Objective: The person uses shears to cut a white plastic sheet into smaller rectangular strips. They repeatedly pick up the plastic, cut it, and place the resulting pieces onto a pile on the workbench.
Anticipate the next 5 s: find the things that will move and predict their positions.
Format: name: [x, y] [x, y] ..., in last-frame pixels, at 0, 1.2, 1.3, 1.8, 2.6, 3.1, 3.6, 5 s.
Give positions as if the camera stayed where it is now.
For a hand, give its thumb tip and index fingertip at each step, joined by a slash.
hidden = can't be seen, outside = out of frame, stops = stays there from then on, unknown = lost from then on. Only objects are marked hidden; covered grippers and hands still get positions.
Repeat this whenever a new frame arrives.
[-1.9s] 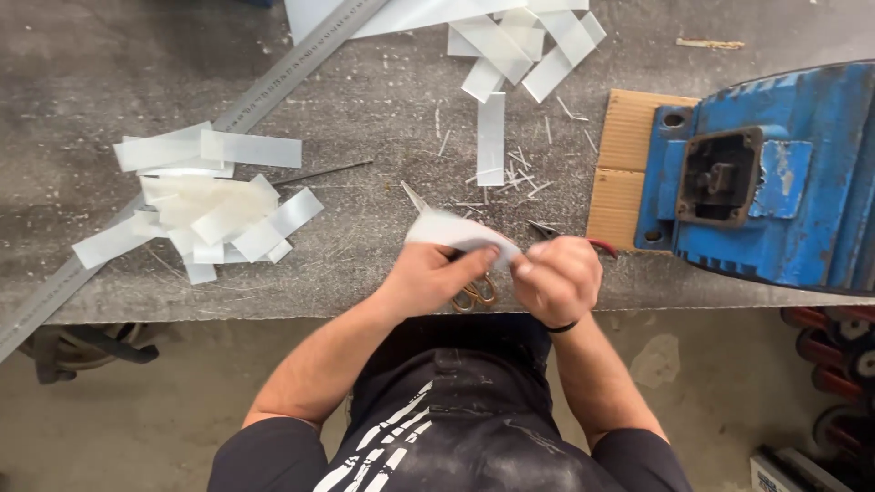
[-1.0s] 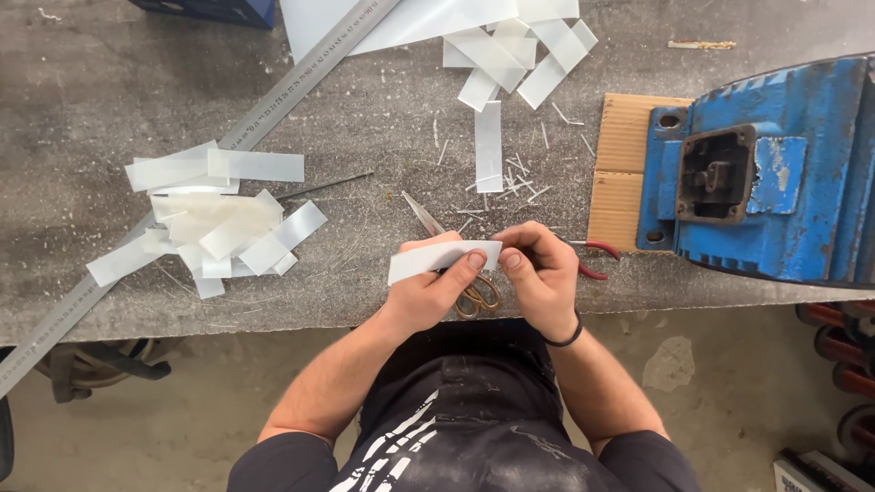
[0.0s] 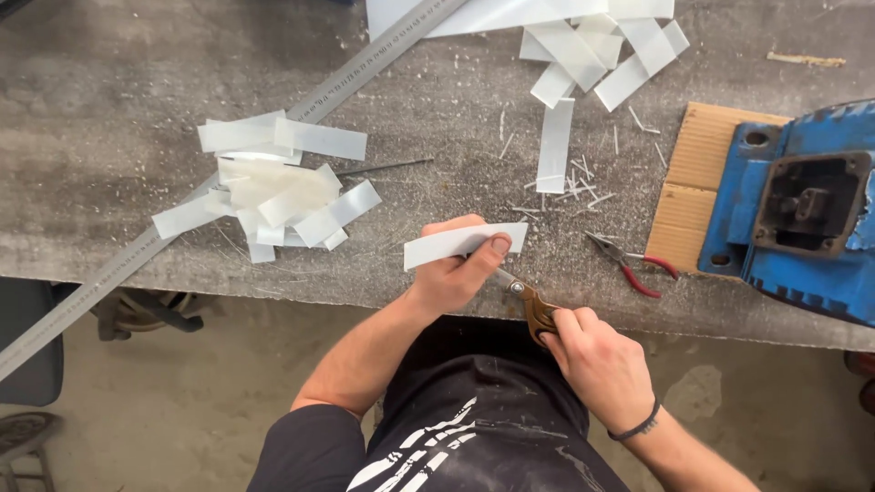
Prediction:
white plastic strip: [465, 242] [409, 239] [412, 239] [414, 238] [410, 239] [408, 242] stops
brass-handled shears: [517, 287] [497, 281] [492, 279] [484, 279] stops
left hand: [503, 243]/[493, 259] [465, 222]/[461, 236] [465, 224]/[462, 235] [471, 228]/[470, 235] [474, 233]/[476, 235] [473, 233]/[473, 242] stops
right hand: [543, 336]/[559, 323] [494, 347]/[494, 312] [488, 345]/[488, 309] [493, 342]/[488, 310] [501, 345]/[488, 303] [498, 345]/[487, 302] [501, 343]/[489, 303] [487, 328]/[492, 308]

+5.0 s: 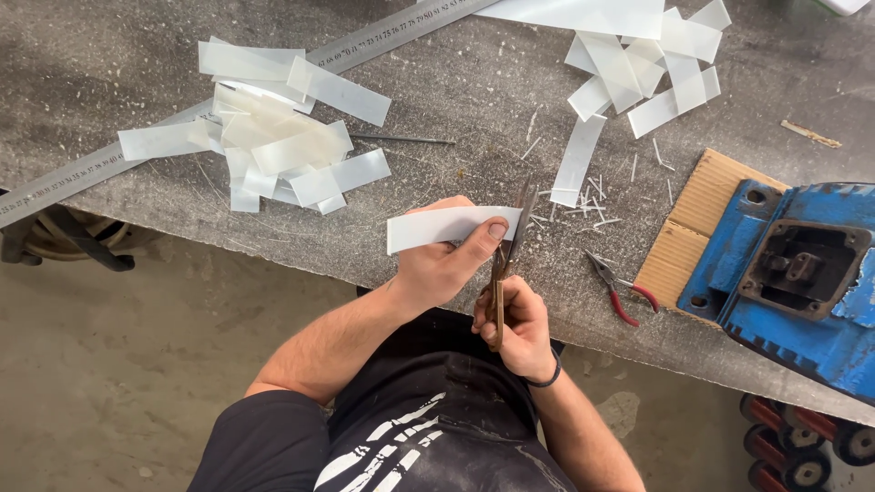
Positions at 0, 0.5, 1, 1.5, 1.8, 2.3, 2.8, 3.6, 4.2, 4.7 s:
white plastic strip: [454, 225] [331, 63] stops
white plastic strip: [577, 160] [577, 160] [577, 160] [555, 181] [560, 180] [561, 189] [530, 238] [503, 265] [503, 270] [507, 263]
brass-handled shears: [502, 268] [563, 253] [631, 264] [637, 263] [631, 260] stops
left hand: [499, 226]/[491, 236] [416, 190]/[434, 216] [559, 173]/[580, 157] [537, 213]/[573, 154] [528, 190]/[553, 140] [536, 196]/[532, 186] [537, 278]/[544, 234] [546, 252]/[529, 263] [549, 260]/[534, 271] [548, 259]/[545, 263]
right hand: [481, 323]/[486, 303] [550, 323]/[535, 292] [597, 308]/[602, 296] [586, 296]/[597, 288] [572, 279]/[590, 262] [577, 238]/[633, 208] [571, 253]/[566, 252] [549, 272]/[543, 264] [564, 260]/[540, 273] [577, 257]/[545, 260]

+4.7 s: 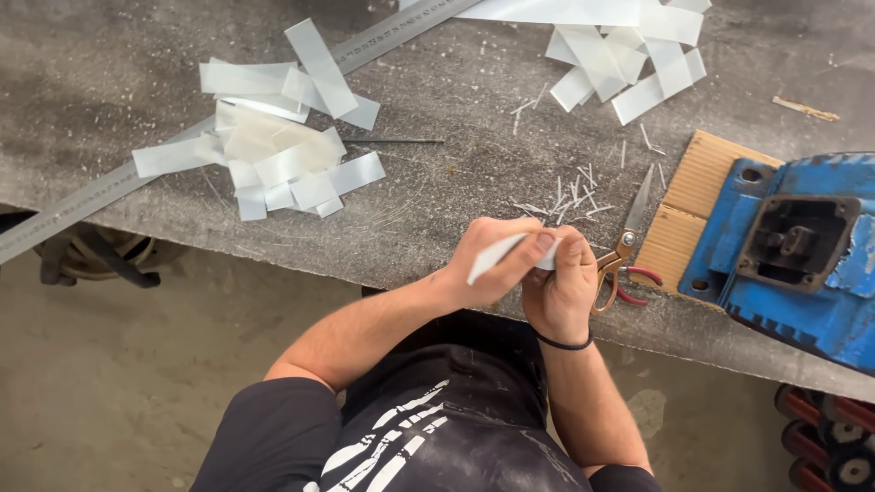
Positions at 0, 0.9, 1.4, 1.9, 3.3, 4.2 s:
white plastic strip: [507, 247] [494, 248] [488, 220] [477, 208] [474, 221] [471, 224]
brass-handled shears: [626, 241] [617, 256] [632, 236] [553, 257] [519, 257] [518, 261]
left hand: [547, 240]/[546, 246] [537, 230]/[511, 247] [528, 206]/[514, 224] [521, 189]/[509, 213] [519, 204]/[506, 213] [516, 207]/[506, 214]
right hand: [578, 238]/[547, 244] [604, 309]/[628, 300] [626, 296]/[633, 281] [539, 294]/[540, 288] [511, 329]/[504, 294] [502, 317]/[506, 297]

